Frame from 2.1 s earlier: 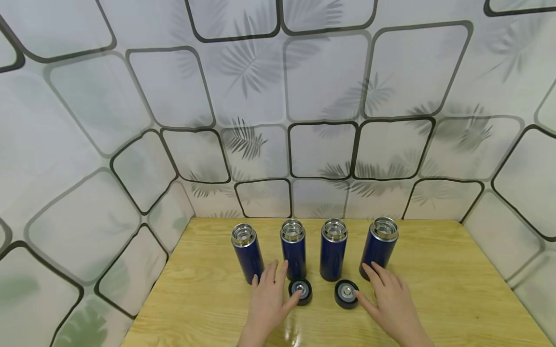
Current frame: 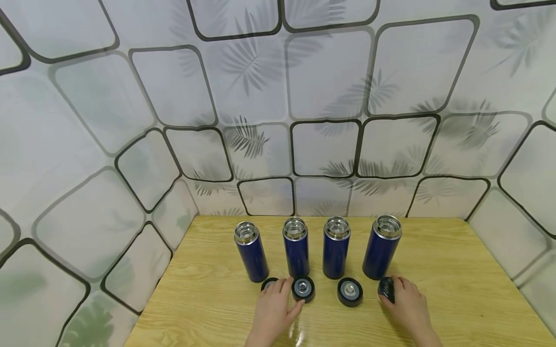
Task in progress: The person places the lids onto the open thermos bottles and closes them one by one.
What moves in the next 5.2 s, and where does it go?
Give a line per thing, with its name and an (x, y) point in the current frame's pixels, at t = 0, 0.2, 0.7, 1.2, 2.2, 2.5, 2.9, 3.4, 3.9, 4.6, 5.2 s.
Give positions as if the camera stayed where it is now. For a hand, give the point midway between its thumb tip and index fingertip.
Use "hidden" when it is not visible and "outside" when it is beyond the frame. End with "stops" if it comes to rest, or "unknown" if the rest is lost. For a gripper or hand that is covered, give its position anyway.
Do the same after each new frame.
dark blue thermos lid: (387, 289) (387, 289) (387, 289) (387, 290) (388, 289) (387, 289) (387, 288) (388, 287) (390, 285) (395, 282) (400, 281)
right hand: (386, 287) (386, 287) (388, 289) (389, 289) (389, 289) (388, 289) (387, 288) (388, 286) (390, 285) (395, 280) (403, 280)

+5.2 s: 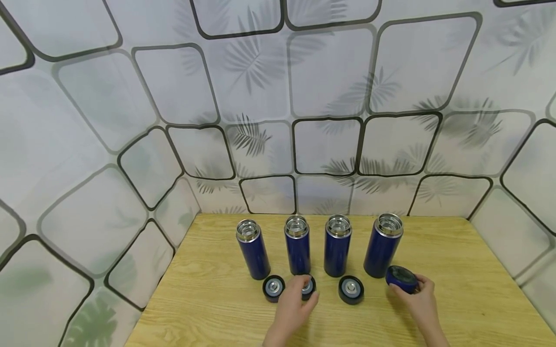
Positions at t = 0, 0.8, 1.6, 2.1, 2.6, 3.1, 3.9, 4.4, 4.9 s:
dark blue thermos lid: (401, 280) (410, 281) (414, 282) (419, 283) (421, 284) (423, 284) (426, 274) (430, 256) (425, 239)
left hand: (314, 284) (342, 266) (369, 253) (375, 236) (383, 233) (387, 233) (391, 243) stops
right hand: (404, 278) (413, 278) (417, 278) (423, 279) (424, 280) (424, 279) (430, 271) (430, 253) (426, 240)

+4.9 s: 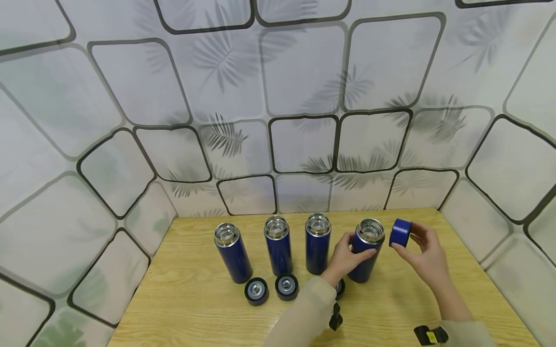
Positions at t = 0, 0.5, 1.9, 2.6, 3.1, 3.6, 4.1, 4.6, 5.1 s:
dark blue thermos lid: (400, 233) (391, 224) (390, 223) (392, 222) (393, 221) (395, 222) (394, 224) (386, 223) (385, 223)
right hand: (402, 234) (391, 221) (391, 217) (389, 220) (393, 221) (393, 221) (390, 219) (382, 220) (381, 221)

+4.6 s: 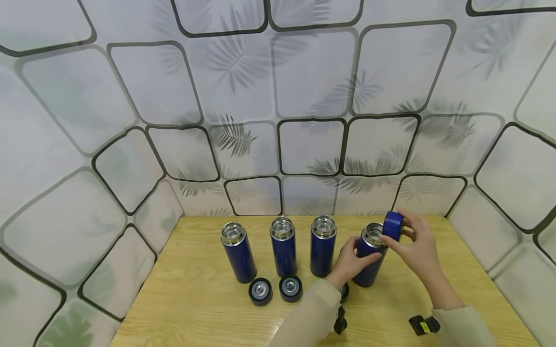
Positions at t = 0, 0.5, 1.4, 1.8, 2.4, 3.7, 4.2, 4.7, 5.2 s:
dark blue thermos lid: (393, 227) (391, 227) (382, 227) (379, 228) stops
right hand: (389, 223) (388, 225) (377, 227) (374, 228) (373, 229) (377, 228) stops

